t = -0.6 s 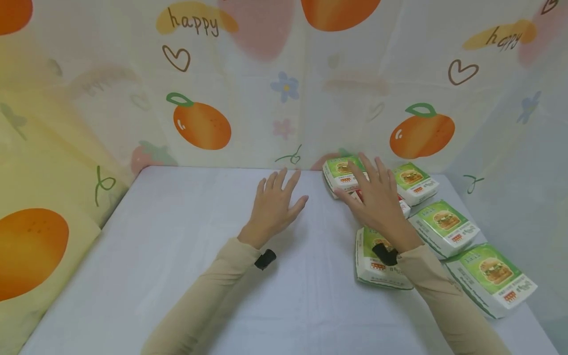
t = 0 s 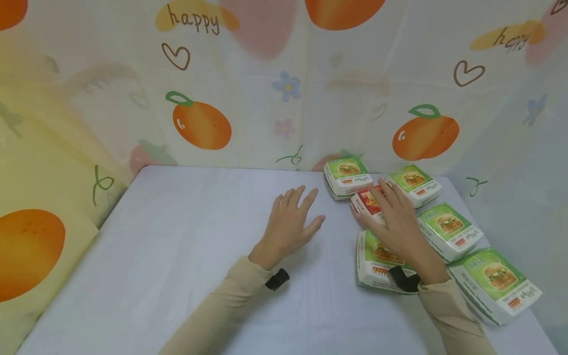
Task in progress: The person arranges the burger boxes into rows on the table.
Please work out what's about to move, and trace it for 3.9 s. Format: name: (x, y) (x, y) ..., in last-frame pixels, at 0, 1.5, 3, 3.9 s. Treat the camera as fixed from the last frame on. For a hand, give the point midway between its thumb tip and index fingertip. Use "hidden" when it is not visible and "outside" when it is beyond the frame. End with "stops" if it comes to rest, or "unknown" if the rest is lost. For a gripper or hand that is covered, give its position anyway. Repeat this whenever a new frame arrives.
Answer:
green and white burger box: (387, 261) (387, 261) (363, 256) (340, 247)
right hand: (356, 200) (390, 225) (376, 246) (356, 243)

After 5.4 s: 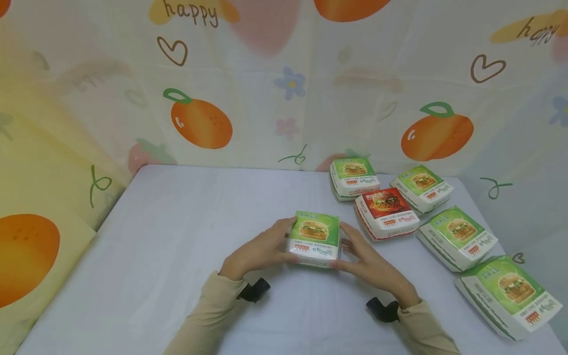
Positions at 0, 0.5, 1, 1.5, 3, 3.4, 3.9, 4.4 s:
green and white burger box: (314, 238) (299, 233) (285, 227) (274, 221) (237, 200) (229, 199) (221, 194) (220, 188)
left hand: (292, 237) (278, 232) (264, 227) (254, 221) (216, 203) (208, 202) (200, 199) (198, 197)
right hand: (328, 241) (313, 237) (300, 231) (288, 224) (250, 201) (244, 202) (237, 204) (233, 204)

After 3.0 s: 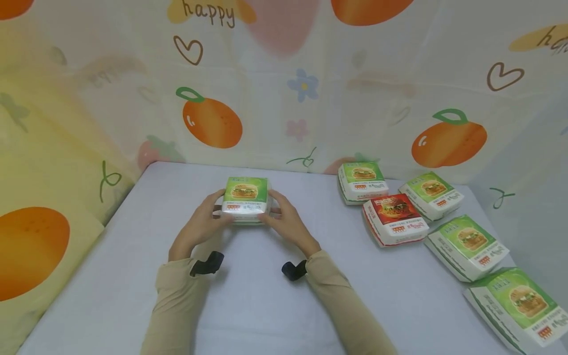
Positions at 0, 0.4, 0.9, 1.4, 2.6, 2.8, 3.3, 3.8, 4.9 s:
green and white burger box: (245, 200) (237, 199) (230, 194) (229, 188) (225, 185) stops
left hand: (225, 203) (216, 201) (209, 198) (207, 196) (202, 195) (203, 194) (199, 192) (205, 188) (262, 191)
right hand: (258, 202) (252, 203) (245, 204) (241, 204) (235, 201) (235, 201) (241, 198) (262, 194) (312, 181)

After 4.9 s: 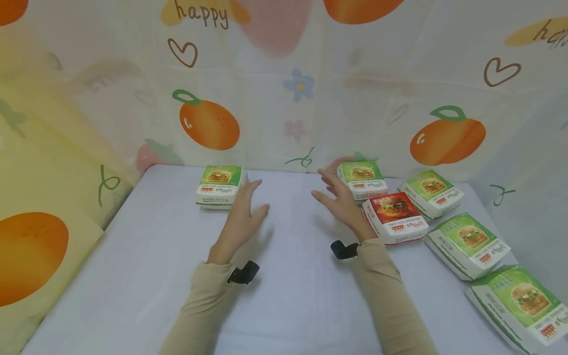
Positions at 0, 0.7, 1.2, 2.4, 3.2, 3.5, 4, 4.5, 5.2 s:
green and white burger box: (362, 181) (362, 181) (362, 181) (362, 181) (356, 180) (350, 177) (341, 179) (328, 179) (310, 183)
left hand: (260, 192) (287, 189) (300, 187) (330, 187) (337, 191) (331, 189) (321, 189) (309, 189) (292, 192)
right hand: (309, 181) (340, 175) (360, 177) (368, 184) (363, 187) (359, 185) (353, 186) (340, 188) (325, 191)

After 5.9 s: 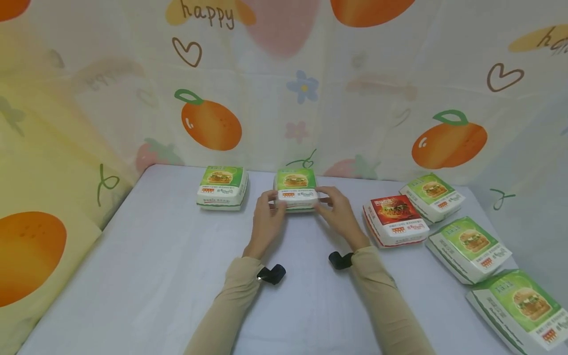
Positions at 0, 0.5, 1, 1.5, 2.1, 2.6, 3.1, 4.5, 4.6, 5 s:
green and white burger box: (296, 188) (288, 188) (282, 189) stops
left hand: (276, 197) (268, 198) (262, 198) (261, 198) (261, 197) (261, 197) (260, 195) (292, 195) (297, 197) (316, 203)
right hand: (310, 196) (301, 198) (295, 199) (293, 198) (292, 199) (293, 198) (297, 197) (331, 198) (334, 198) (354, 195)

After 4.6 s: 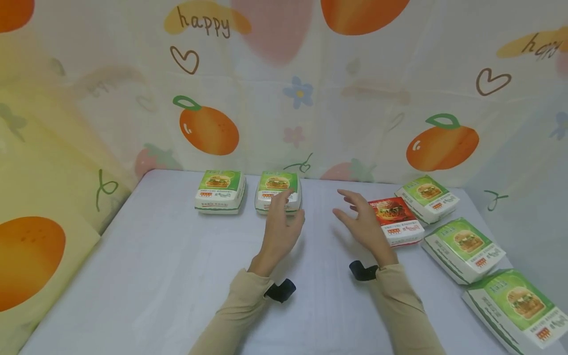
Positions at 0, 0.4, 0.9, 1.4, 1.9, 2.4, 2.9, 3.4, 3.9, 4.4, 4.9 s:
red and white burger box: (392, 221) (392, 221) (392, 221) (392, 221) (392, 221) (391, 221) (385, 221) (380, 218) (372, 213) (364, 208) (354, 204)
left hand: (294, 199) (312, 205) (332, 214) (349, 222) (358, 225) (362, 229) (360, 231) (359, 231) (349, 224) (340, 216) (330, 210)
right hand: (331, 200) (349, 197) (372, 199) (390, 202) (397, 209) (397, 219) (390, 224) (387, 221) (379, 216) (373, 215) (363, 212)

